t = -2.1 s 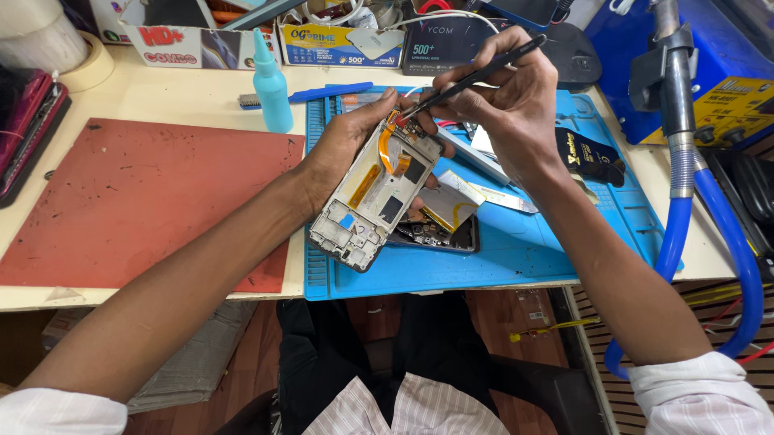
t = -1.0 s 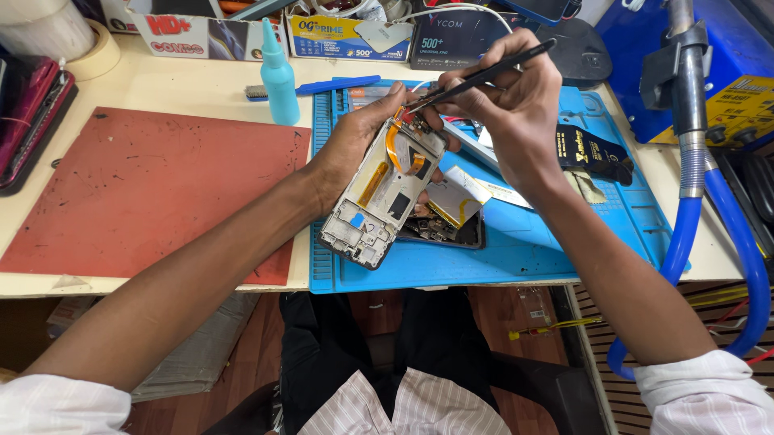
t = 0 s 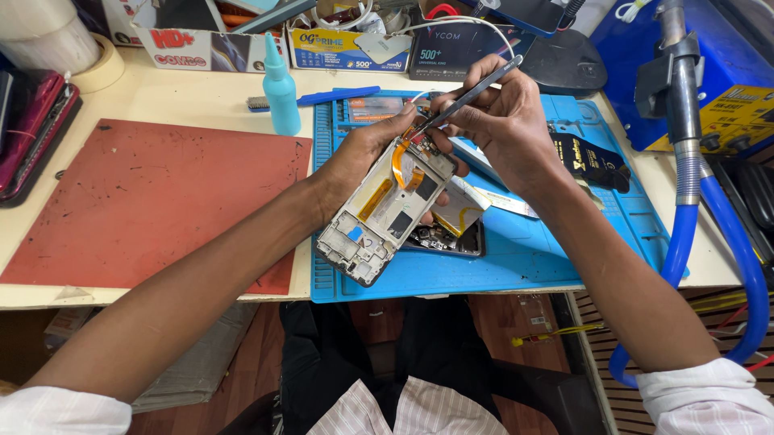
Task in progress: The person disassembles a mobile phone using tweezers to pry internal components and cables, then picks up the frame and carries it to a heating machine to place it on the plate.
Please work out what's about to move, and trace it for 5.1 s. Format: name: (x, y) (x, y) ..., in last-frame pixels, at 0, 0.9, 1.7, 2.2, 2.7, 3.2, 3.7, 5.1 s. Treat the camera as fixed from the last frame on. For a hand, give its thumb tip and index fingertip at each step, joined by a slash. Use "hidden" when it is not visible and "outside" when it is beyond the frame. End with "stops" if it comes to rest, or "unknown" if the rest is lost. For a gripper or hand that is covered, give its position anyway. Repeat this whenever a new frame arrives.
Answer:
silver phone frame: (387, 208) (386, 203) (350, 143) (354, 149) (359, 162) (368, 187) (367, 190) (370, 201)
black tweezers: (467, 98) (465, 95) (442, 129) (437, 120) (449, 99) (478, 65) (483, 71) (461, 99)
curved orange flex cable: (398, 167) (393, 155) (410, 212) (394, 202) hidden hidden hidden hidden
small circuit board with red patch: (418, 140) (414, 135) (356, 79) (362, 83) (384, 97) (401, 119) (402, 125) (411, 138)
left hand: (408, 104)/(449, 146) (394, 91)/(447, 113) (333, 42)/(379, 72) (338, 48)/(387, 79) (364, 58)/(409, 102) (387, 76)/(425, 121) (392, 81)/(428, 127) (404, 104)/(436, 145)
right hand: (454, 106)/(471, 81) (457, 102)/(477, 75) (436, 141)/(447, 114) (437, 132)/(440, 106) (451, 112)/(447, 93) (481, 67)/(488, 54) (475, 80)/(491, 64) (450, 101)/(450, 101)

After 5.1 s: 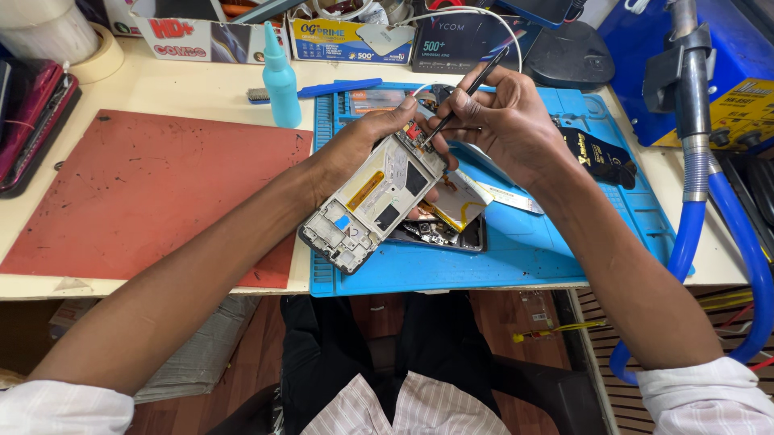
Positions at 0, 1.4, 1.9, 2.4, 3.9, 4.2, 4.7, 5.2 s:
silver phone frame: (373, 198) (376, 185) (376, 182) (384, 185) (406, 161) (406, 162) (406, 161) (400, 163)
black tweezers: (466, 94) (503, 78) (514, 98) (509, 119) (527, 127) (537, 124) (545, 121) (548, 130)
small circuit board with red patch: (415, 134) (409, 110) (410, 108) (405, 111) (427, 84) (431, 84) stops
left hand: (408, 99)/(440, 142) (393, 110)/(426, 105) (396, 106)/(431, 102) (399, 114)/(422, 106) (427, 92)/(446, 86) (427, 93)/(456, 86) stops
right hand: (455, 96)/(455, 96) (466, 87)/(498, 64) (457, 111)/(476, 95) (449, 126)/(449, 125) (463, 111)/(471, 104) (473, 111)/(485, 105) (478, 114)/(492, 112) (477, 115)/(486, 115)

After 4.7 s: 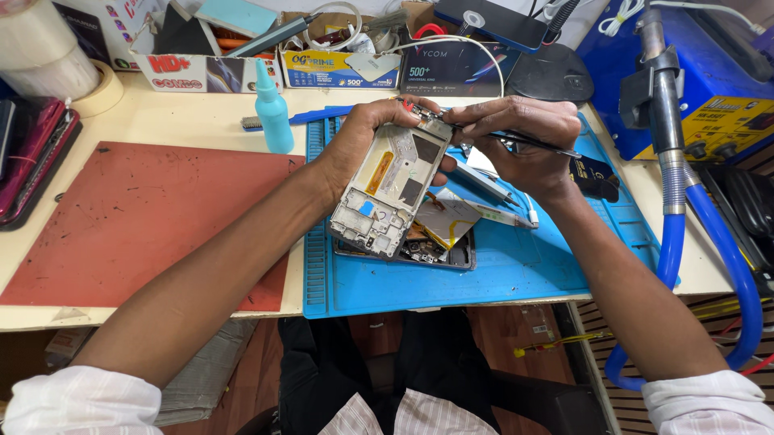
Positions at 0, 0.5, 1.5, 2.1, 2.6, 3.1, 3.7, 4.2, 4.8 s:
silver phone frame: (392, 181) (386, 183) (388, 187) (393, 191) (395, 192) (395, 191) (400, 194) (404, 197) (405, 200)
black tweezers: (520, 139) (522, 148) (525, 155) (514, 158) (511, 174) (507, 192) (512, 182) (503, 159) (474, 145)
small circuit board with red patch: (416, 111) (414, 111) (415, 110) (413, 113) (417, 115) (413, 115) (399, 140) (401, 154) (404, 156)
left hand: (408, 118)/(439, 110) (406, 118)/(438, 109) (406, 121)/(437, 107) (409, 123)/(437, 107) (412, 124)/(437, 111) (393, 80)/(442, 112) (394, 76)/(443, 108) (396, 87)/(446, 120) (398, 93)/(442, 129)
right hand: (457, 135)/(469, 132) (456, 135)/(464, 136) (458, 134)/(469, 138) (444, 138)/(451, 135) (449, 145)/(447, 137) (449, 159)/(445, 159) (462, 148)/(453, 143) (464, 123)/(452, 120) (424, 156)/(422, 120)

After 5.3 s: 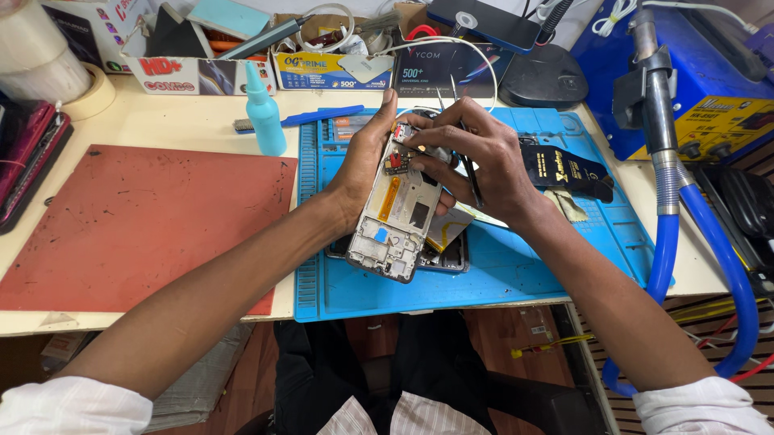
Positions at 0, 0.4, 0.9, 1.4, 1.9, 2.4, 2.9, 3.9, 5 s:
silver phone frame: (398, 205) (395, 198) (398, 182) (397, 183) (398, 184) (401, 188) (386, 168) (403, 185) (430, 162)
black tweezers: (463, 150) (464, 144) (495, 141) (490, 138) (494, 140) (498, 140) (506, 116) (490, 132) (546, 117)
small circuit board with red patch: (399, 162) (412, 157) (439, 116) (433, 118) (434, 116) (435, 116) (448, 96) hidden (398, 213)
left hand: (383, 91)/(433, 131) (387, 94)/(430, 126) (409, 106)/(422, 99) (414, 128)/(427, 101) (417, 125)/(425, 101) (418, 114)/(434, 121) (330, 62)/(412, 78) (407, 118)/(443, 108) (435, 138)/(424, 105)
right hand: (415, 166)/(412, 144) (424, 154)/(431, 143) (447, 125)/(460, 117) (441, 128)/(451, 118) (448, 122)/(455, 114) (454, 118)/(449, 103) (470, 98)/(465, 86) (463, 138)/(444, 106) (480, 107)/(495, 94)

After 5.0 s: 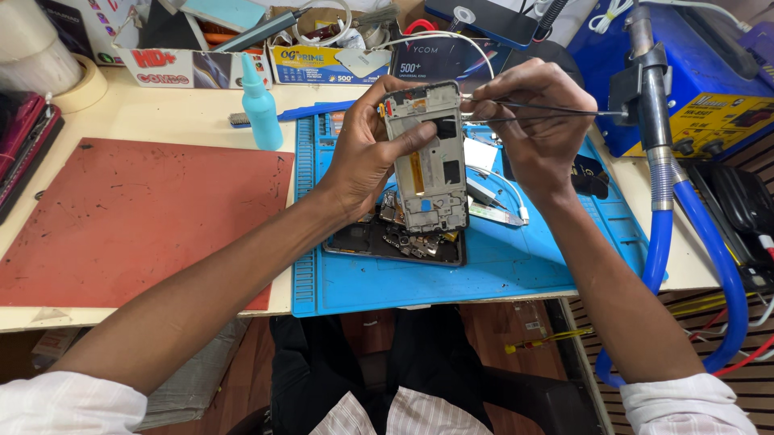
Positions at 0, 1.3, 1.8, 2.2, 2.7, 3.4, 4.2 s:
silver phone frame: (428, 157) (438, 175) (438, 176) (426, 179) (407, 187) stops
black tweezers: (544, 112) (519, 105) (512, 88) (541, 80) (495, 151) (498, 151) (488, 152)
left hand: (434, 133)/(422, 100) (441, 141)/(418, 123) (443, 145)/(427, 124) (442, 144)/(439, 115) (435, 157)/(442, 143) stops
right hand: (479, 102)/(494, 89) (461, 106)/(473, 94) (466, 101)/(475, 93) (483, 83)/(496, 74) (450, 129)/(433, 119) (447, 132)/(446, 126) (443, 133)/(441, 122)

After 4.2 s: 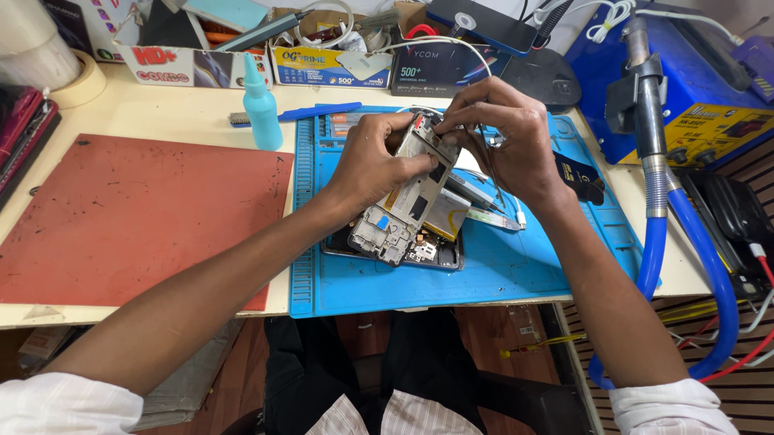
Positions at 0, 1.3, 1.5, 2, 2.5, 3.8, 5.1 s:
silver phone frame: (406, 190) (407, 190) (409, 190) (411, 191) (411, 192) (431, 178) (432, 182)
black tweezers: (486, 155) (484, 161) (490, 156) (498, 146) (499, 145) (560, 133) (567, 128)
left hand: (433, 163)/(435, 145) (433, 164)/(434, 142) (434, 166)/(433, 146) (438, 166)/(439, 145) (441, 166)/(442, 143) (447, 149)/(437, 119) (456, 166)/(450, 134)
right hand: (442, 135)/(441, 124) (440, 135)/(447, 124) (446, 133)/(447, 126) (449, 130)/(453, 127) (445, 133)/(454, 127) (488, 114)/(508, 106) (495, 151)/(521, 137)

